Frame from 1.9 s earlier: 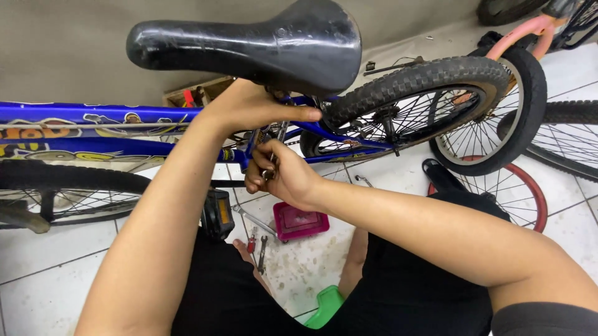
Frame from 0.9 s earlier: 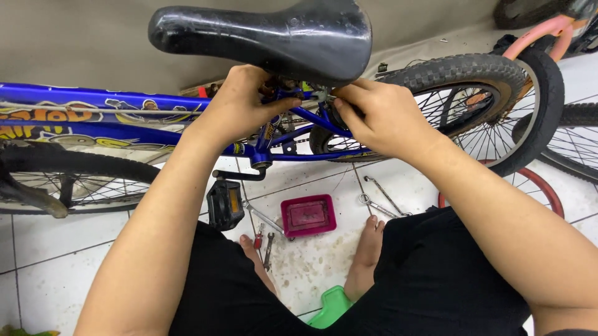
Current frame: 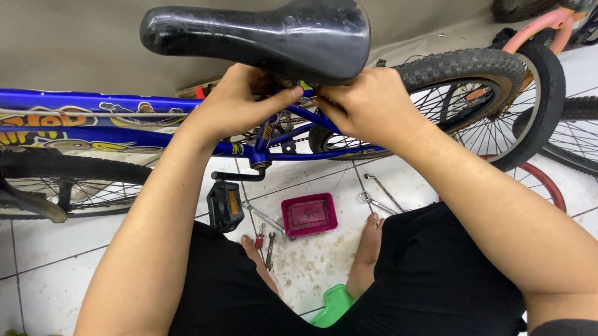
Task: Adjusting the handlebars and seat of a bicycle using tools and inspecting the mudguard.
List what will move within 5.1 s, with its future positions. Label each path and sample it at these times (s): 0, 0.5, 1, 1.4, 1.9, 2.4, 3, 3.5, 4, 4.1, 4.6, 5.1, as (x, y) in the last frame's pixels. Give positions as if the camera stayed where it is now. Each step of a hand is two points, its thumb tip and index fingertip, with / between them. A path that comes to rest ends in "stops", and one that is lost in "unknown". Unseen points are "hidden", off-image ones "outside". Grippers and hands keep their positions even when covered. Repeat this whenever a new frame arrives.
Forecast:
left hand: (302, 92)/(299, 83) (296, 91)/(297, 88) (291, 89)/(295, 93) (293, 89)/(296, 92) (293, 92)/(293, 100) (293, 92)/(296, 93) (292, 83)/(298, 87) (292, 83)/(293, 93) (292, 85)/(292, 92) (292, 84)/(292, 92) (293, 88)/(293, 87) (291, 97)/(293, 88)
right hand: (319, 100)/(326, 98) (325, 95)/(336, 89) (323, 96)/(321, 87) (318, 96)/(317, 98) (318, 96)/(323, 99) (318, 95)/(328, 111) (321, 93)/(327, 90) (320, 98)/(323, 104) (315, 97)/(317, 103) (316, 96)/(319, 106) (312, 98)/(319, 111) (320, 102)/(328, 111)

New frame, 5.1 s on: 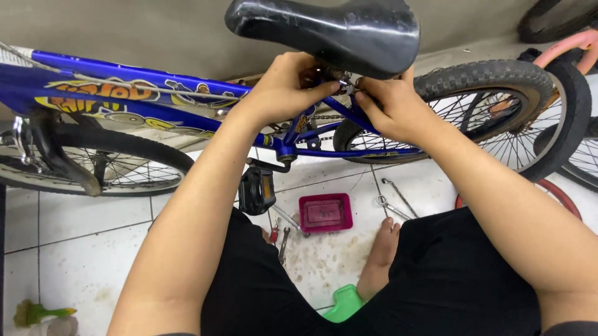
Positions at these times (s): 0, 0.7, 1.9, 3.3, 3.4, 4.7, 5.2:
silver open-end wrench: (351, 88) (344, 105) (347, 102) (371, 127) (364, 128) (378, 100) (390, 92)
left hand: (338, 85)/(339, 77) (325, 74)/(342, 75) (344, 80)/(337, 66) unknown
right hand: (360, 94)/(365, 104) (343, 110)/(340, 114) (346, 111)/(345, 120) (365, 131)/(346, 132) (354, 134)/(339, 132) (363, 106)/(367, 103) (371, 98)/(370, 96)

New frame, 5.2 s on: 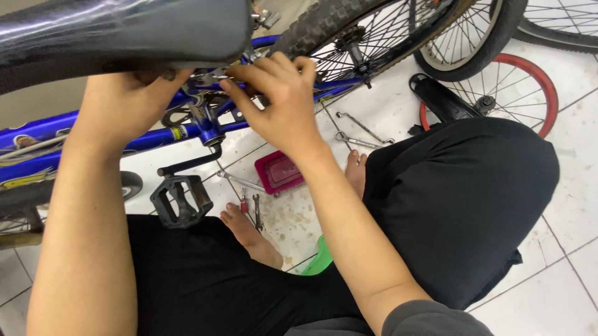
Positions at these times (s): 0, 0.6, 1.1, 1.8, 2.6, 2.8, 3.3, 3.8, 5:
silver open-end wrench: (234, 75) (250, 73) (243, 73) (244, 68) (296, 211) (297, 214) (300, 209) stops
black plastic mudguard: (447, 103) (447, 103) (447, 103) (447, 103) (447, 103) (447, 103) (447, 103) (461, 118) (398, 100)
left hand: (193, 60)/(192, 45) (193, 61)/(197, 43) (197, 57)/(202, 44) (195, 55)/(190, 40) (162, 66)/(157, 47) (163, 70)/(164, 56) (191, 152)/(166, 101) (260, 182)/(255, 148) (204, 180)/(220, 119)
right hand: (222, 85)/(226, 77) (229, 78)/(238, 79) (231, 74)/(239, 82) (231, 74)/(233, 72) (297, 215)/(295, 209) (295, 216)/(294, 215) (536, 233)/(499, 191) (471, 159)/(505, 136) (531, 220)/outside

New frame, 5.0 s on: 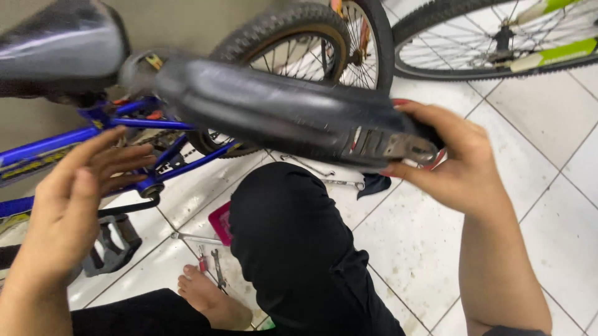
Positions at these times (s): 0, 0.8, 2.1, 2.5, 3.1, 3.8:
black plastic mudguard: (280, 110) (246, 210) hidden hidden (216, 77) (215, 87)
left hand: (94, 175)/(119, 134) (124, 292)/(143, 265) (200, 163)/(170, 146) (188, 153)/(149, 137) (180, 155)/(134, 124) (184, 160)/(164, 127)
right hand: (384, 170)/(400, 109) (331, 228)/(346, 215) unknown

